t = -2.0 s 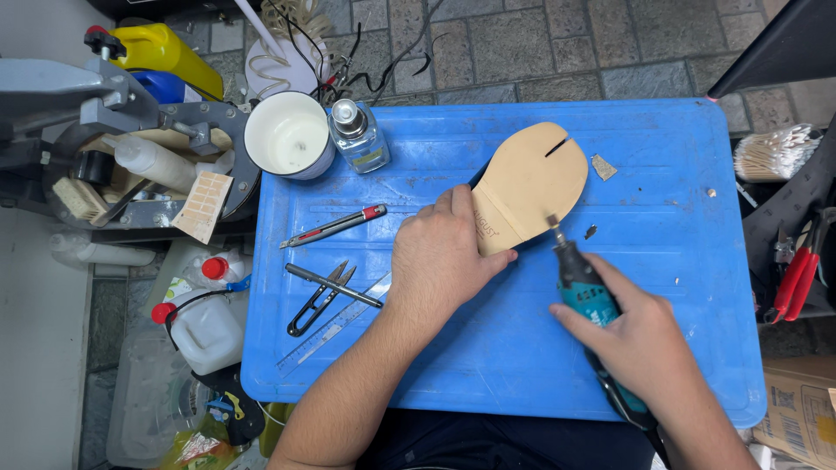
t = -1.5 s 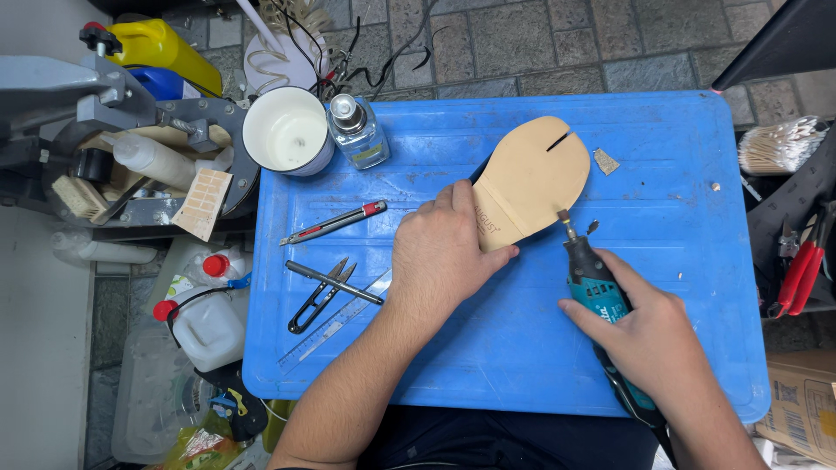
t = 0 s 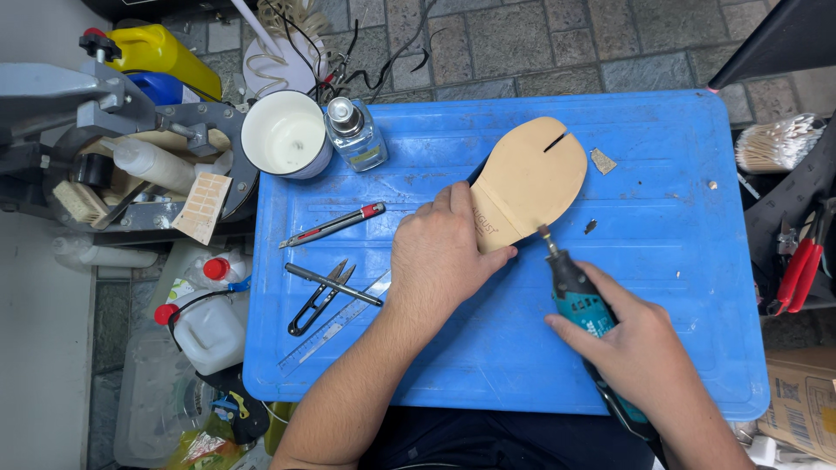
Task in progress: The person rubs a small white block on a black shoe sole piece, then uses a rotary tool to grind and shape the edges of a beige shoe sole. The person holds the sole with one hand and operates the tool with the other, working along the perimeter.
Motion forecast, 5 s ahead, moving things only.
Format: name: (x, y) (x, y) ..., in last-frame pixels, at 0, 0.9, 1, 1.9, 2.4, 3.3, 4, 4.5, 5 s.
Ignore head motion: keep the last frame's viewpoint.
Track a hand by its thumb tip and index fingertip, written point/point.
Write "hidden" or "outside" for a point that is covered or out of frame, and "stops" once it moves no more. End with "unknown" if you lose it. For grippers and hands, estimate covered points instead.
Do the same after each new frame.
black shoe with beige sole: (504, 205) (508, 205) (508, 206) (467, 264) (457, 268) (445, 298) stops
teal and black rotary tool: (593, 330) (596, 322) (594, 327) (639, 276) (634, 271) (634, 271) (634, 271) (634, 282) (630, 272)
left hand: (510, 259)/(463, 202) (512, 259)/(465, 202) (511, 261)/(464, 202) (507, 277)/(438, 164) (489, 200)/(477, 181) (479, 244)/(482, 187) stops
right hand: (551, 321)/(576, 263) (553, 319)/(575, 262) (555, 318)/(580, 259) (633, 246)/(593, 212) (637, 239)/(589, 209) (596, 303)/(576, 233) (593, 305)/(569, 235) (592, 313)/(565, 243) (586, 300)/(569, 229)

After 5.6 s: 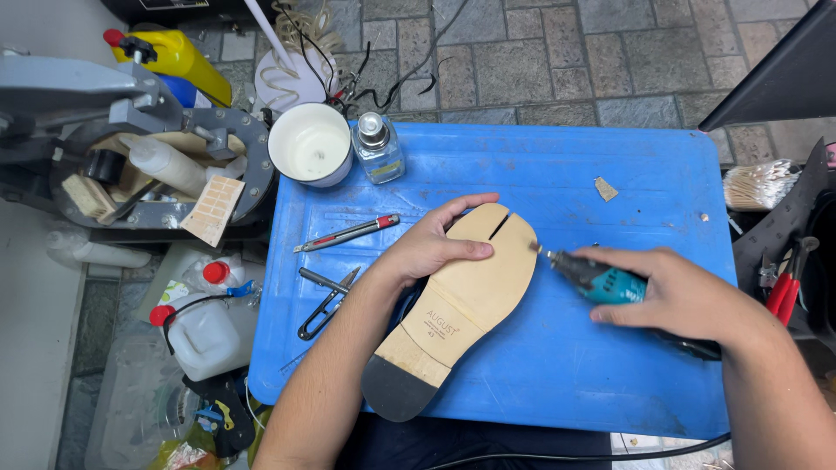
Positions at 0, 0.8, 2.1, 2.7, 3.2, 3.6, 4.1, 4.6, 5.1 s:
black shoe with beige sole: (453, 307) (455, 309) (455, 311) (455, 304) (489, 286) (500, 268) (516, 202) (517, 201) (510, 215)
teal and black rotary tool: (627, 294) (623, 302) (620, 317) (630, 302) (644, 299) (644, 298) (650, 303) (667, 300) (655, 288)
left hand: (493, 254)/(498, 199) (495, 255)/(506, 213) (496, 252)/(505, 213) (499, 248)/(500, 203) (541, 248)/(532, 207) (496, 311)/(518, 213) (515, 253)/(509, 154) (511, 256)/(511, 153) (502, 265)/(508, 170)
right hand: (590, 323)/(570, 258) (587, 329)/(569, 261) (583, 338)/(570, 267) (592, 311)/(586, 250) (653, 271)/(620, 235) (648, 275)/(634, 234) (647, 278)/(639, 233) (665, 272)/(655, 230) (655, 274)/(630, 228)

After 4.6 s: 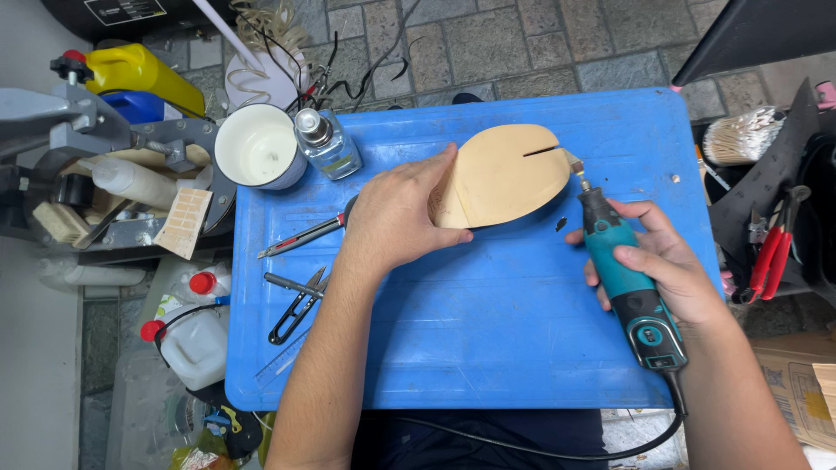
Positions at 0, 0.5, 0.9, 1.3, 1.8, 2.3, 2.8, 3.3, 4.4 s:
black shoe with beige sole: (464, 189) (460, 203) (474, 220) (480, 211) (464, 219) (462, 221) (463, 198) (462, 196) (455, 195)
teal and black rotary tool: (624, 275) (614, 263) (576, 237) (568, 233) (549, 240) (556, 248) (622, 267) (611, 285) (588, 291)
left hand: (465, 245)/(452, 141) (459, 256)/(451, 158) (479, 257)/(467, 247) (454, 285)/(483, 279) (468, 307)/(489, 291) (493, 276)/(485, 235) (473, 258)/(442, 162) (480, 255)/(434, 155) (478, 253)/(426, 156)
right hand: (619, 247)/(609, 204) (611, 249)/(587, 204) (581, 235)/(563, 194) (566, 225)/(556, 192) (553, 230)/(541, 187) (551, 241)/(537, 192) (608, 249)/(601, 190) (590, 260)/(583, 219) (568, 257)/(559, 231)

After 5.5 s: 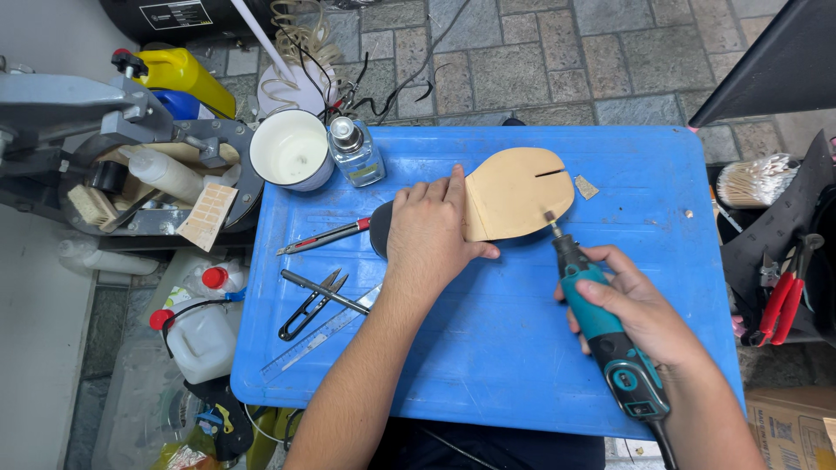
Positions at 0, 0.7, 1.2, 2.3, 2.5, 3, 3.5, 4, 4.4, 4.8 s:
black shoe with beige sole: (477, 208) (477, 210) (476, 209) (475, 205) (476, 204) (475, 203) (464, 195) stops
teal and black rotary tool: (598, 317) (600, 318) (592, 326) (580, 316) (585, 312) (578, 317) (586, 284) (586, 279) (579, 286) (570, 298)
left hand: (494, 264)/(452, 167) (494, 265)/(452, 170) (494, 265)/(452, 169) (495, 260)/(453, 165) (495, 259)/(452, 165) (497, 258)/(448, 165) (475, 246)/(436, 162) (478, 244)/(438, 161) stops
right hand: (579, 282)/(572, 256) (578, 281)/(571, 260) (573, 288)/(566, 266) (564, 279)/(557, 259) (562, 276)/(556, 254) (562, 281)/(554, 259) (571, 239)/(541, 225) (572, 239)/(547, 226) (562, 247)/(541, 233) (552, 259)/(533, 236)

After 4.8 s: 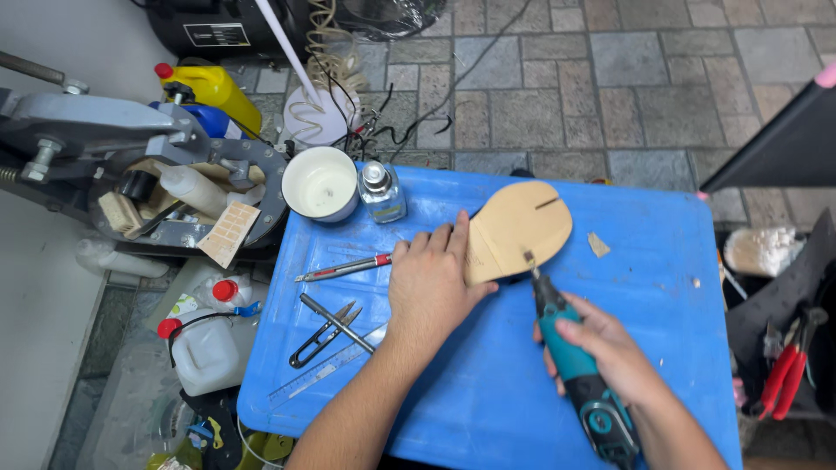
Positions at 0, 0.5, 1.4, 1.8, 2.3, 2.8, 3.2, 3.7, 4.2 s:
black shoe with beige sole: (485, 248) (487, 247) (490, 243) (494, 238) stops
teal and black rotary tool: (575, 360) (578, 363) (580, 346) (571, 351) (544, 356) (552, 358) (546, 361) (555, 355) (543, 361)
left hand: (493, 294)/(459, 212) (493, 296)/(461, 216) (486, 288)/(474, 210) (491, 284)/(475, 206) stops
right hand: (561, 320)/(543, 291) (562, 327)/(545, 297) (583, 315)/(554, 280) (567, 315)/(551, 288) (534, 323)/(526, 291) (539, 322)/(530, 290) (538, 325)/(529, 292) (539, 322)/(531, 288) (532, 326)/(525, 292)

